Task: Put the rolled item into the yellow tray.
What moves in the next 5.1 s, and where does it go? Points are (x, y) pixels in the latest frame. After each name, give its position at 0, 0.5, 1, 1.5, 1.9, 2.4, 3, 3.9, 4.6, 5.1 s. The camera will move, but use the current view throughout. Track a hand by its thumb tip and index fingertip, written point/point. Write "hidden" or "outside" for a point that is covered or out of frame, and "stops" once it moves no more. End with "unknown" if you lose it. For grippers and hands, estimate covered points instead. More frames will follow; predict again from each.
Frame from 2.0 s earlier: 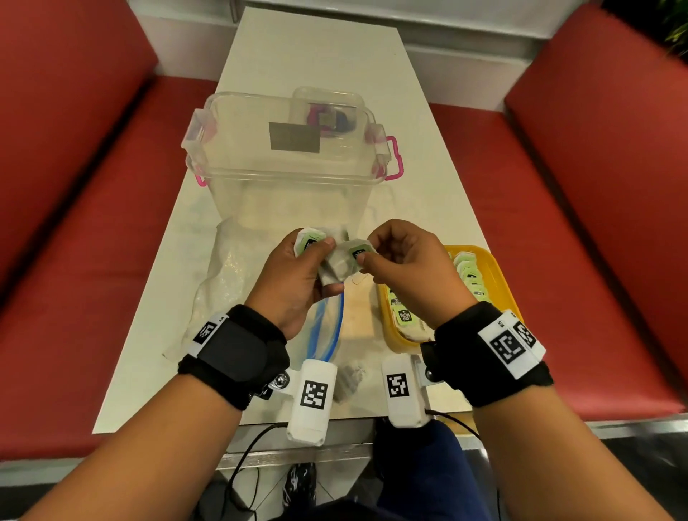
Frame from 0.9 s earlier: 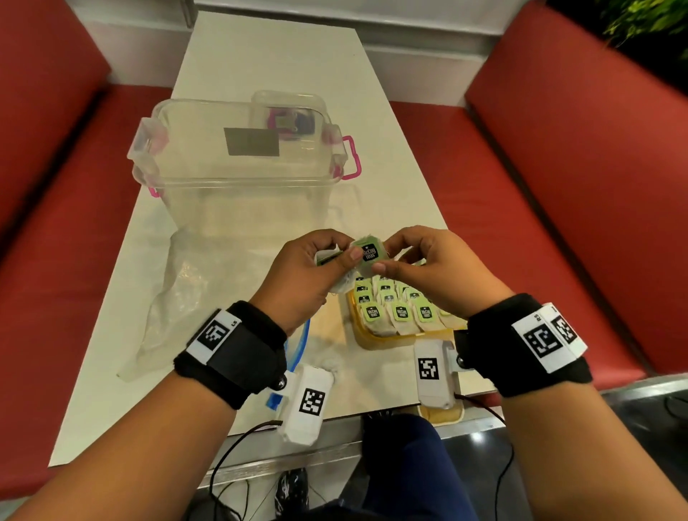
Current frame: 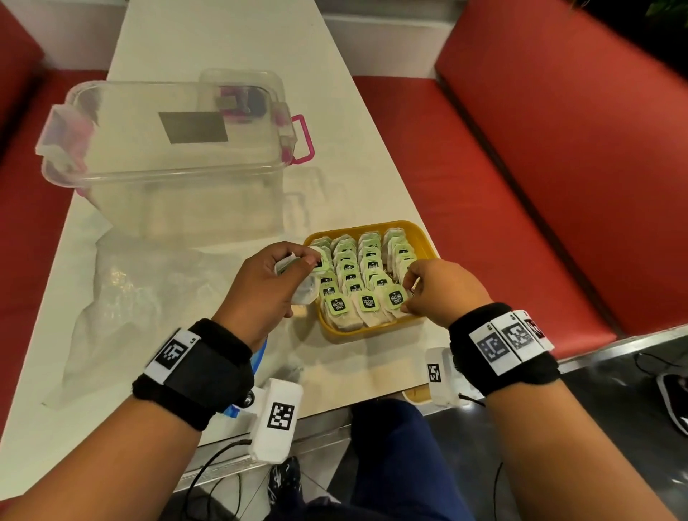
tea bag with green tag: hidden (326, 263) (324, 244) (308, 234) (329, 244) (371, 302) stops
tea bag with green tag: (277, 383) (277, 383) (277, 383) (277, 383) (277, 383) (277, 383) (277, 383) (275, 391) (264, 376) (270, 314)
tea bag with green tag: (298, 274) (297, 274) (278, 272) (276, 265) (290, 260) (279, 272) (243, 275) (211, 293) (222, 315) (243, 340)
left hand: (308, 254)/(316, 258) (307, 267)/(321, 249) (286, 256)/(301, 240) (311, 251)/(311, 258) (322, 248)/(323, 255) (304, 258)/(303, 268) (259, 257)/(277, 266) (229, 283)/(247, 288) (246, 310)/(253, 324) (270, 292)/(284, 316)
right hand: (401, 306)/(405, 289) (334, 256)/(343, 258) (335, 230)/(324, 224) (315, 249)/(322, 236) (335, 262)/(342, 263) (381, 308)/(389, 307) (347, 302)/(349, 288) (279, 389)/(281, 368) (275, 371)/(275, 364) (294, 301)/(281, 295)

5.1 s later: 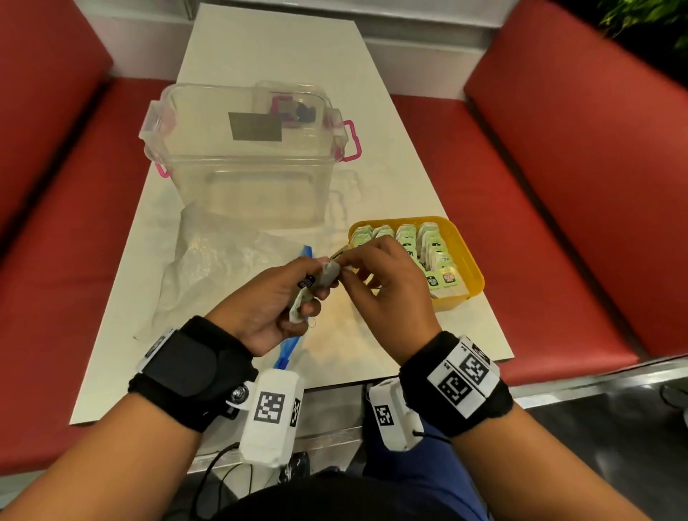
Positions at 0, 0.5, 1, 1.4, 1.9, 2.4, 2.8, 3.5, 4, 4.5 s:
tea bag with green tag: (329, 274) (387, 232) (462, 230) (464, 265) (459, 261) hidden hidden hidden hidden hidden
tea bag with green tag: hidden hidden hidden hidden hidden (378, 243) (376, 239) (433, 280) (431, 284) hidden
tea bag with green tag: (301, 299) (341, 252) (374, 242) (376, 240) (371, 256) (351, 242) (349, 247) (346, 257) (345, 258) (363, 256)
left hand: (326, 260)/(337, 281) (384, 261)/(355, 256) (401, 244)/(386, 245) (401, 243)/(389, 244) (375, 214)/(378, 235) (351, 209)/(368, 229) (351, 215)/(368, 232) (348, 224)/(364, 244) (345, 226)/(354, 245) (358, 214)/(380, 246)
right hand: (346, 269)/(336, 262) (382, 237)/(382, 230) (451, 233)/(459, 228) (453, 272)/(456, 264) (452, 268)/(447, 245) (388, 237)/(374, 227) (382, 242)/(382, 238) (430, 278)/(427, 268) (434, 287)/(431, 282) (377, 241)/(383, 241)

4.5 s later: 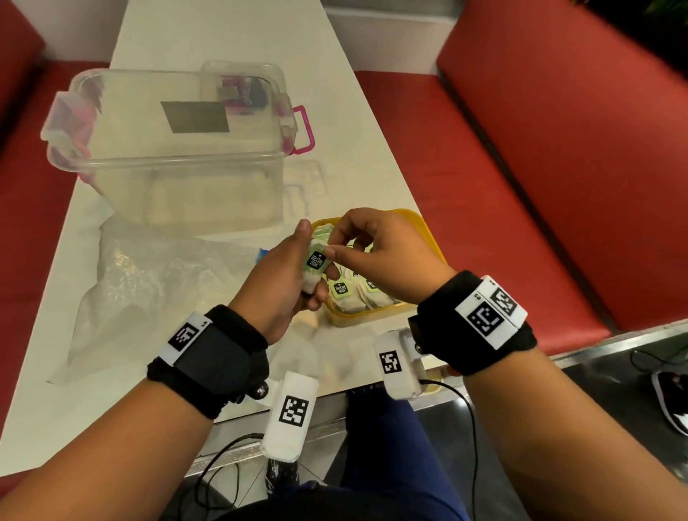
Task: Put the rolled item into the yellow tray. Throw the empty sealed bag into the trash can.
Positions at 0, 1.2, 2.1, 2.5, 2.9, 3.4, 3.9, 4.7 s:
tea bag with green tag: (315, 266) (365, 241) (404, 282) hidden hidden hidden hidden hidden
clear zip bag with blue seal: (167, 295) (167, 295) (167, 295) (167, 295) (167, 295) (137, 330) (126, 354) (166, 347)
left hand: (306, 218)/(334, 253) (332, 239)/(329, 235) (323, 275)/(311, 260) (233, 273)/(234, 255) (152, 324)/(159, 311) (136, 333)/(167, 317) (66, 307)/(71, 304) (148, 240)/(160, 251)
right hand: (329, 248)/(336, 248) (371, 252)/(381, 251) (394, 264)/(394, 261) (304, 284)/(303, 277) (249, 335)/(209, 285) (205, 304)/(197, 307) (183, 278)/(156, 262) (174, 250)/(180, 239)

